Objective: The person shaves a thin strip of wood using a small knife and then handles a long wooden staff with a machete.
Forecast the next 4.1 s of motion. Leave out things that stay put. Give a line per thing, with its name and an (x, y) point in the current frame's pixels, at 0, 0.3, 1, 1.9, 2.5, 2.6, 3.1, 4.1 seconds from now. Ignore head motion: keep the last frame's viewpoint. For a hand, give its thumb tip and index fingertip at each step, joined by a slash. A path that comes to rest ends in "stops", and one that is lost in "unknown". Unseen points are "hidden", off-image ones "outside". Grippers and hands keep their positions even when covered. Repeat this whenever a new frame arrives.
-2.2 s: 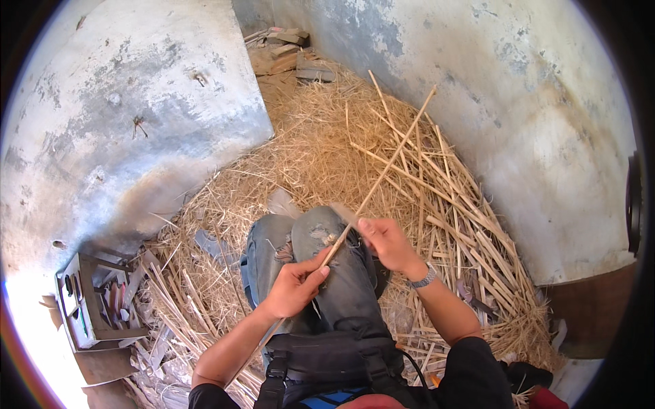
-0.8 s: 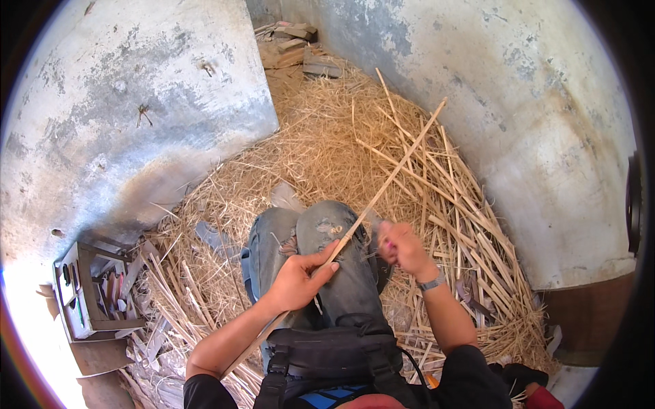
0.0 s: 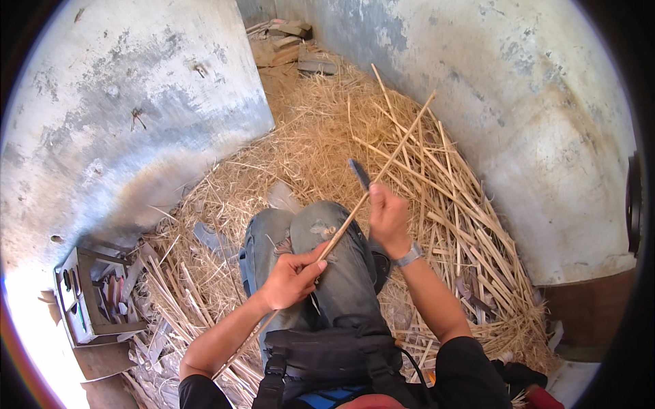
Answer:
long thin bamboo strip: (346, 225) (347, 223) (348, 225) (346, 224) (354, 235) (352, 239) (325, 233) (309, 273)
small knife with pink handle: (367, 185) (348, 228) (365, 215) (364, 234) (357, 253) (348, 262) (400, 211) (406, 179)
left hand: (324, 264)/(330, 246) (323, 260)/(332, 244) (324, 265)/(333, 247) (320, 263)/(331, 246) (325, 277)/(332, 257) (323, 281)/(331, 265) (299, 269)/(315, 258) (277, 310)/(277, 313)
right hand: (378, 186)/(374, 196) (349, 222)/(349, 231) (351, 226)/(361, 232) (337, 247)/(352, 235) (349, 254)/(349, 248) (349, 261)/(348, 255) (402, 216)/(392, 228) (403, 186)/(413, 208)

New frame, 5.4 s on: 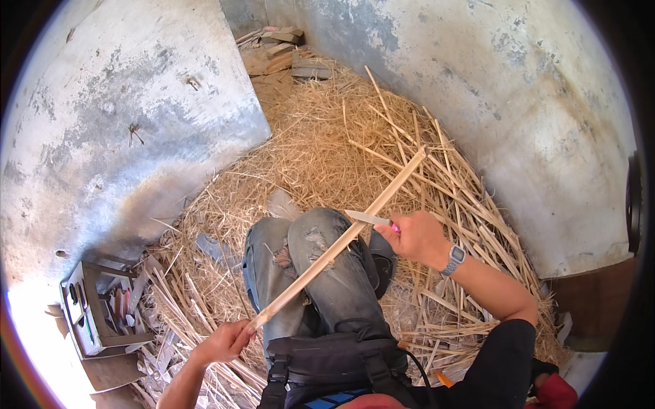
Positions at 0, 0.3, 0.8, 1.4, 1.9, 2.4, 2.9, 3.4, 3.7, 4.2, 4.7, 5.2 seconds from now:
long thin bamboo strip: (299, 284) (299, 282) (304, 274) (303, 276) (307, 281) (305, 281) (302, 278) (298, 281) (299, 277) (312, 265) (334, 252) (324, 267)
small knife with pink handle: (381, 222) (432, 160) (393, 211) (374, 222) (415, 182) (416, 183) (434, 158) (428, 152) (428, 146) (364, 203) (340, 250) (443, 142)
left hand: (252, 330)/(251, 339) (255, 323)/(254, 332) (263, 315)/(262, 322) (267, 315)/(267, 328) (269, 321)/(266, 335) (266, 323)/(263, 336) (259, 324)/(256, 335) (257, 323)/(254, 328) (261, 317)/(257, 313) (277, 308)/(273, 301) (307, 285)/(305, 284) (299, 303)/(297, 278)
right hand: (384, 219)/(405, 227) (426, 168)/(436, 188) (383, 204)/(387, 214) (374, 223)/(387, 236) (409, 192)/(417, 210) (413, 193)/(422, 210) (433, 160)/(441, 181) (433, 157)/(432, 166) (432, 151)/(433, 131) (370, 213)/(360, 195) (355, 250)/(341, 230) (447, 149)/(448, 127)

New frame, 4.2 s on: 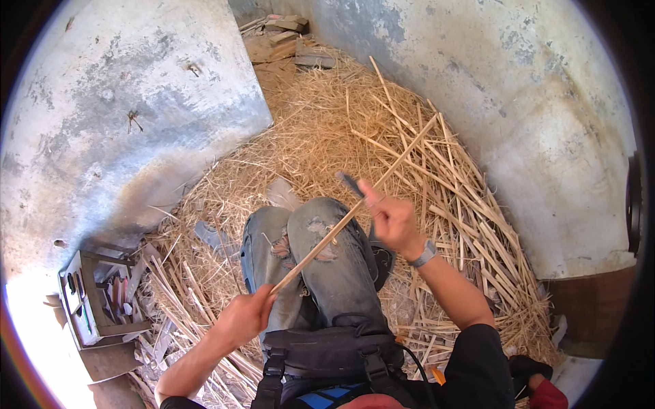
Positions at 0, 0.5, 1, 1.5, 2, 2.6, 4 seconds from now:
long thin bamboo strip: (309, 257) (332, 244) (321, 259) (321, 254) (325, 253) (337, 245) (335, 224)
small knife with pink handle: (363, 194) (338, 242) (445, 135) (431, 141) (385, 187) (356, 254) (367, 248)
left hand: (273, 300)/(269, 293) (304, 277)/(301, 276) (295, 295)/(293, 269) (297, 293)/(297, 268) (306, 292)/(303, 267) (321, 279)/(318, 255) (320, 269)/(317, 243)
right hand: (369, 205)/(359, 186) (353, 242)/(339, 222) (450, 142)/(451, 120) (436, 141)/(437, 124) (389, 192)/(385, 174) (363, 254)/(349, 234) (343, 258)/(356, 244)

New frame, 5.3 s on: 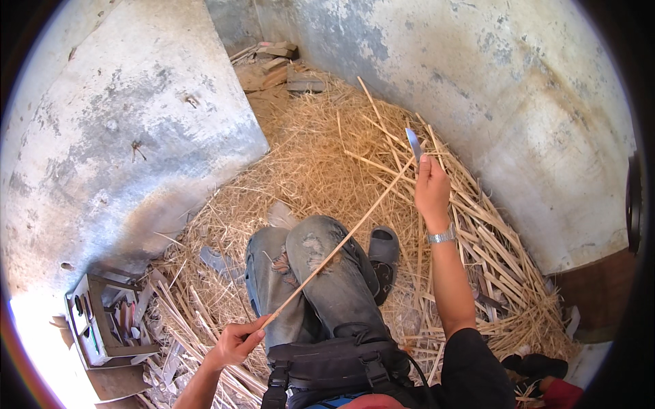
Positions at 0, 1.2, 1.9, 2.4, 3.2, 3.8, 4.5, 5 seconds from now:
long thin bamboo strip: (302, 286) (300, 286) (310, 282) (325, 260) (329, 251) (318, 237) (121, 214) (224, 128)
small knife with pink handle: (420, 156) (365, 227) (405, 178) (386, 189) (364, 226) (391, 210) (398, 297) (398, 297)
left hand: (263, 334)/(268, 318) (262, 331)/(266, 316) (283, 323)/(286, 302) (304, 297)/(307, 274) (315, 288)/(318, 268) (300, 271)/(318, 262) (118, 205)/(128, 176) (255, 141)/(255, 144)
right hand: (425, 156)/(421, 167) (377, 215)/(376, 218) (395, 197)/(394, 201) (381, 204)/(380, 208) (363, 230)/(367, 243) (383, 223)/(382, 224) (457, 289)/(470, 292) (474, 294)/(475, 298)

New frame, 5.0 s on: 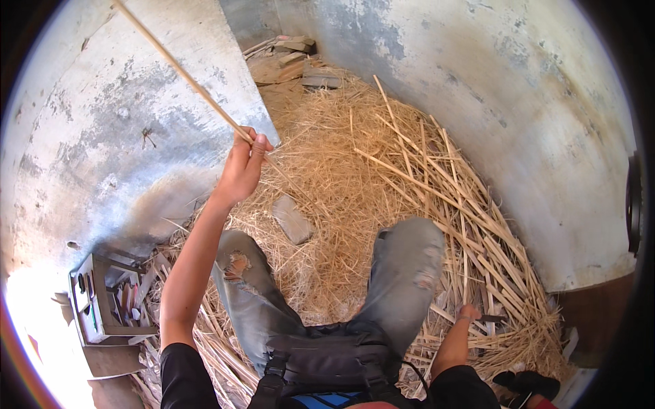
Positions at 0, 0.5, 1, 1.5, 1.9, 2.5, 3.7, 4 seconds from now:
long thin bamboo strip: (227, 119) (216, 118) (200, 107) (196, 114) (188, 87) (196, 94) (182, 100) (176, 102)
machete with wooden handle: (487, 318) (538, 276) (396, 68) (297, 191) (260, 167) (260, 162) (237, 203) (247, 190)
left hand: (257, 132)/(259, 135) (227, 132)/(226, 133) (204, 107)/(202, 100) (204, 116)/(202, 108) (179, 65)/(190, 66) (181, 64)/(192, 67) (167, 75)/(182, 80) (162, 77)/(175, 81)
right hand: (478, 305)/(478, 309) (526, 275)/(534, 276) (436, 132)/(444, 96) (355, 193)/(347, 163) (320, 187)/(326, 177) (288, 221)/(296, 194) (303, 252)/(311, 222) (306, 240)/(313, 215)

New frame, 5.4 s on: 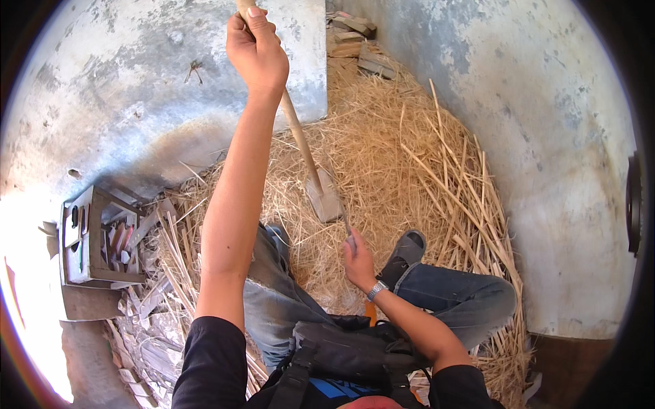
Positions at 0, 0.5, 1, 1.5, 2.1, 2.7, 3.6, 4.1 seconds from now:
long thin bamboo strip: (266, 51) (256, 57) (262, 48) (285, 49) (284, 49) (279, 46) (276, 46) (281, 51)
machete with wooden handle: (345, 217) (334, 220) (344, 200) (354, 176) (372, 160) (343, 201) (344, 228) (353, 210)
left hand: (253, 8)/(262, 18) (241, 12)/(248, 19) (242, 9)/(266, 11) (287, 4)/(284, 18) (280, 3)/(293, 18) stops
right hand: (344, 246)/(350, 234) (343, 252)/(346, 249) (347, 238)/(351, 229) (359, 228)/(364, 211) (374, 233)/(380, 206) (358, 255)/(360, 236) (354, 258)/(352, 259) (365, 246)/(360, 249)

